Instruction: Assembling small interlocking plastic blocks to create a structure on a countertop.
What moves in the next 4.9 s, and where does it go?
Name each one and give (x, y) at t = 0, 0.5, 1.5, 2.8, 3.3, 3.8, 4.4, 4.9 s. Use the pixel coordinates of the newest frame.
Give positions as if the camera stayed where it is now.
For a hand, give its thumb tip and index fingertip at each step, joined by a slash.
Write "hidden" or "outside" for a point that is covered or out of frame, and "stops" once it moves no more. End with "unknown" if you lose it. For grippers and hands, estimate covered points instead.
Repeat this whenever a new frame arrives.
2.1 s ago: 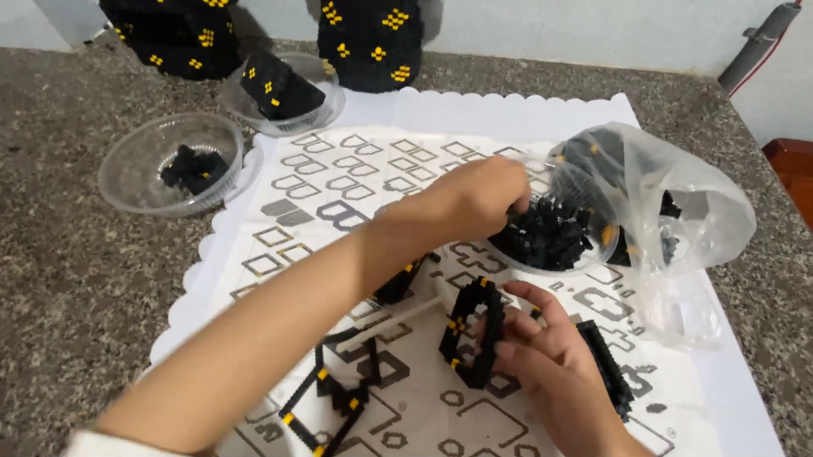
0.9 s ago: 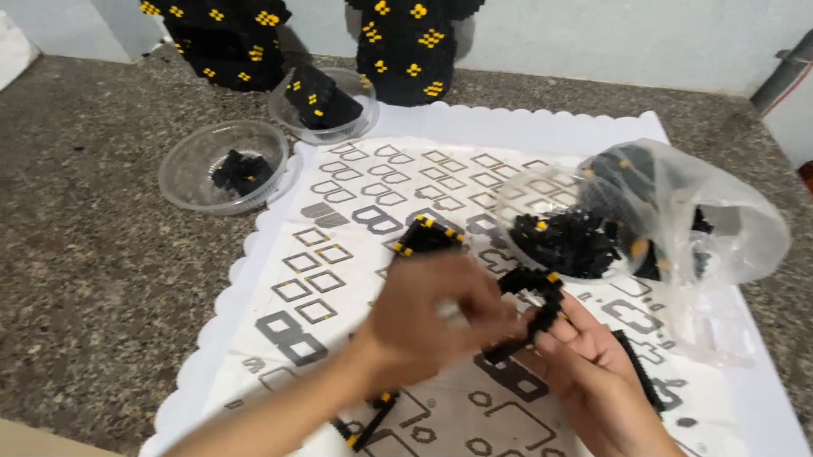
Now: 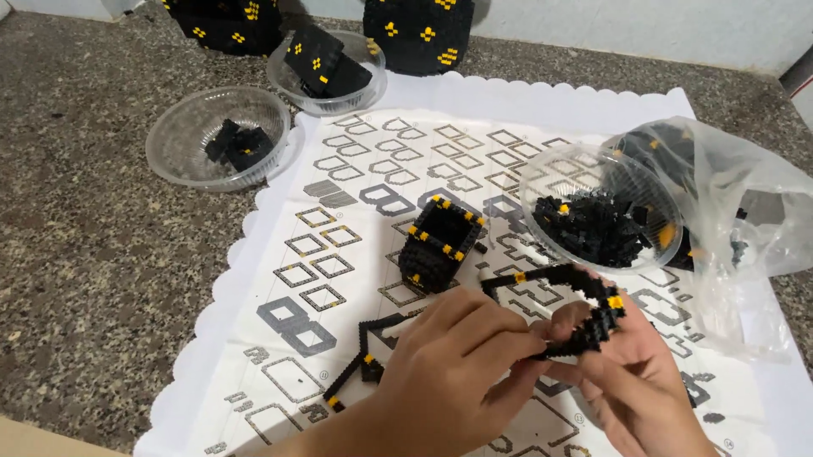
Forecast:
black and yellow block frame with one thick side: (554, 311) (548, 302) (571, 284) (590, 298) (585, 298) (578, 300) (576, 291) (585, 292)
tiny black block: (540, 354) (537, 341) (568, 320) hidden hidden hidden hidden (583, 331)
left hand: (546, 350)/(542, 346) (537, 340)/(533, 340) (561, 321)/(558, 327) (581, 357)/(557, 256) (590, 355)/(570, 271) (562, 333)/(531, 238) (558, 330)/(533, 236) (563, 327)/(569, 321)
right hand: (580, 351)/(571, 300) (576, 341)/(596, 331) (584, 319)/(608, 343) (592, 344)/(653, 392) (580, 342)/(619, 385) (571, 339)/(625, 391) (584, 327)/(611, 393) (593, 326)/(614, 384)

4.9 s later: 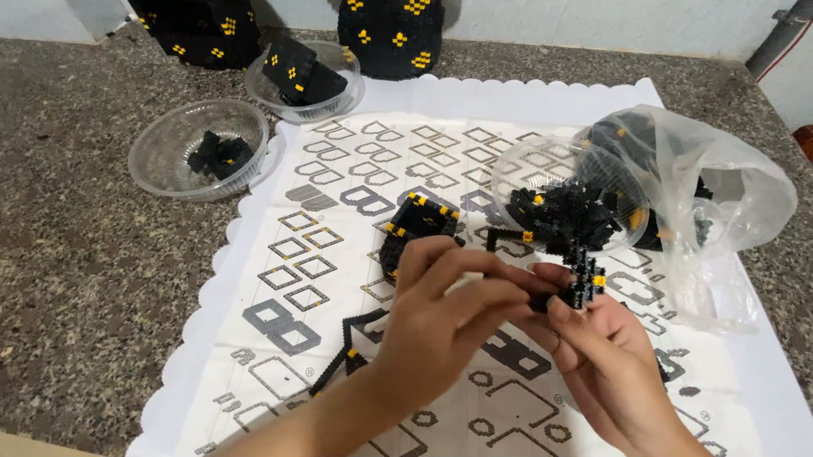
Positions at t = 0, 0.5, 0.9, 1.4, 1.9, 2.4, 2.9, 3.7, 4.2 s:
black and yellow block frame with one thick side: (544, 269) (552, 266) (549, 267) (550, 266) (546, 265) (543, 259) (547, 259) (544, 259) (565, 243)
tiny black block: (537, 303) (540, 302) (542, 300) (542, 298) (536, 296) (532, 289) (537, 290) (531, 381) hidden
left hand: (517, 300)/(524, 294) (510, 295)/(523, 264) (518, 303)/(533, 290) (520, 302)/(530, 291) (522, 302)/(525, 283) (513, 293)/(525, 281) (519, 296)/(530, 284) (515, 289)/(528, 280) (535, 393)/(546, 388)
right hand: (558, 303)/(579, 357) (568, 301)/(595, 342) (561, 301)/(592, 365) (563, 298)/(599, 361) (563, 289)/(530, 292) (563, 289)/(570, 312) (565, 290)/(595, 328) (562, 295)/(593, 330) (583, 274)/(554, 243)

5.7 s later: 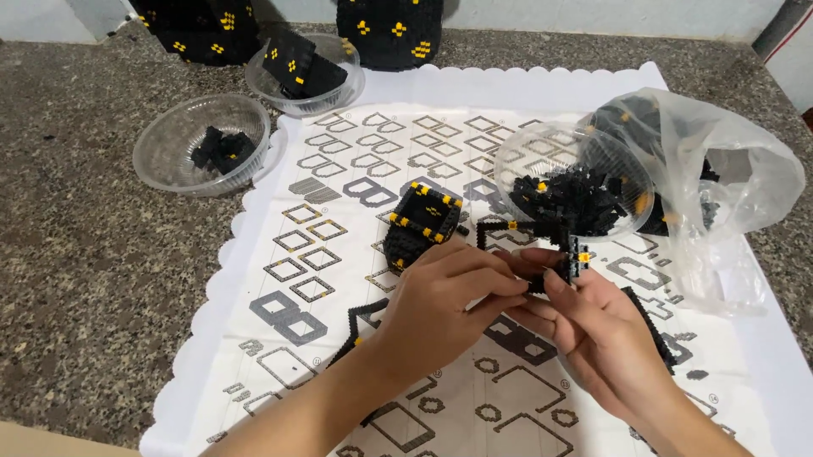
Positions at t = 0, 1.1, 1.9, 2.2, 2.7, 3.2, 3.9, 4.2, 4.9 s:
right hand: (553, 280)/(585, 313) (558, 279)/(590, 316) (562, 285)/(595, 325) (571, 272)/(538, 261) (575, 270)/(594, 282) (570, 273)/(558, 258) (571, 279)/(567, 283) (569, 272)/(567, 243) (558, 286)/(541, 254)

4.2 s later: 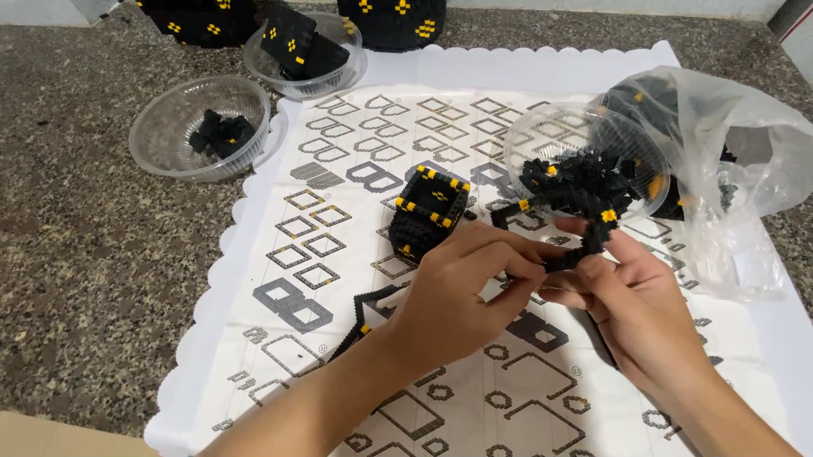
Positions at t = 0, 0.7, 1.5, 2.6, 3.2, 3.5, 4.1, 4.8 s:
black and yellow block frame with one thick side: (555, 230) (560, 238) (564, 239) (557, 257) (556, 256) (558, 244) (562, 240) (572, 240)
left hand: (537, 271)/(532, 281) (542, 277)/(542, 273) (546, 282)/(542, 281) (533, 267)/(544, 267) (539, 272)/(540, 265) (556, 291)/(544, 271) (548, 280)/(543, 288) (547, 282)/(546, 290)
right hand: (587, 254)/(582, 225) (576, 268)/(557, 235) (579, 282)/(567, 251) (585, 266)/(555, 245) (583, 265)/(554, 249) (579, 275)/(562, 254) (591, 274)/(572, 262) (608, 285)/(581, 263)

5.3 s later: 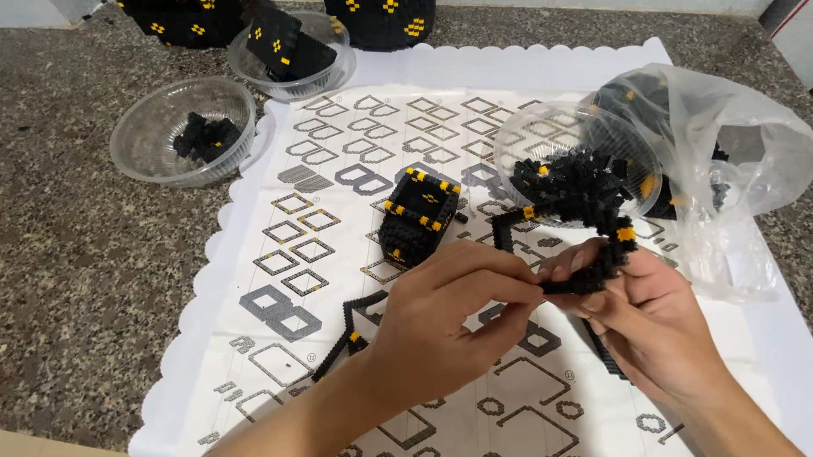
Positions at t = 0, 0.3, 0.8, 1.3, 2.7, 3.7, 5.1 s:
left hand: (534, 292)/(534, 301) (529, 292)/(533, 300) (526, 291)/(534, 300) (524, 290)/(531, 299) (548, 284)/(546, 277) (544, 290)/(515, 305) (545, 298)/(546, 297)
right hand: (601, 292)/(571, 271) (600, 295)/(575, 274) (599, 295)/(571, 272) (575, 298)/(563, 273) (581, 273)/(564, 258) (589, 279)/(600, 300) (556, 310)/(626, 349)

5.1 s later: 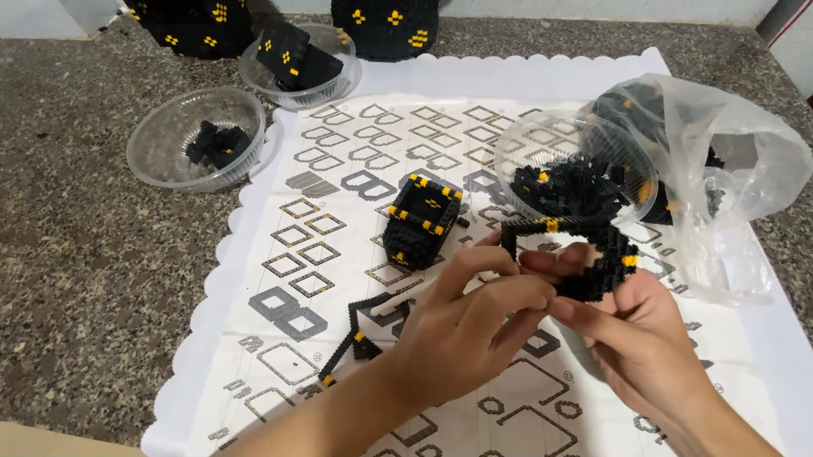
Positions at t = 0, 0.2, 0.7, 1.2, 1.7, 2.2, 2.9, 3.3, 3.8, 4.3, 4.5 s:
black and yellow block frame with one thick side: (568, 259) (571, 262) (572, 260) (567, 254) (565, 255) (562, 257) (547, 255) (522, 274) (515, 295) (541, 318) (539, 317)
left hand: (541, 297)/(542, 295) (542, 299)/(541, 296) (545, 296)/(545, 291) (537, 304)/(551, 295) (540, 298)/(539, 303) (536, 303)/(539, 305) (529, 294)/(526, 300) (505, 307)/(498, 311) (507, 326)/(503, 329) (522, 343)/(519, 345) (519, 339)/(516, 348)
right hand: (555, 311)/(622, 349) (554, 307)/(607, 350) (554, 309)/(594, 337) (584, 300)/(605, 334) (578, 295)/(610, 347) (575, 298)/(547, 255) (561, 290)/(536, 249) (531, 303)/(566, 249) (541, 335)/(536, 318) (560, 360)/(564, 355) (551, 358)/(561, 349)

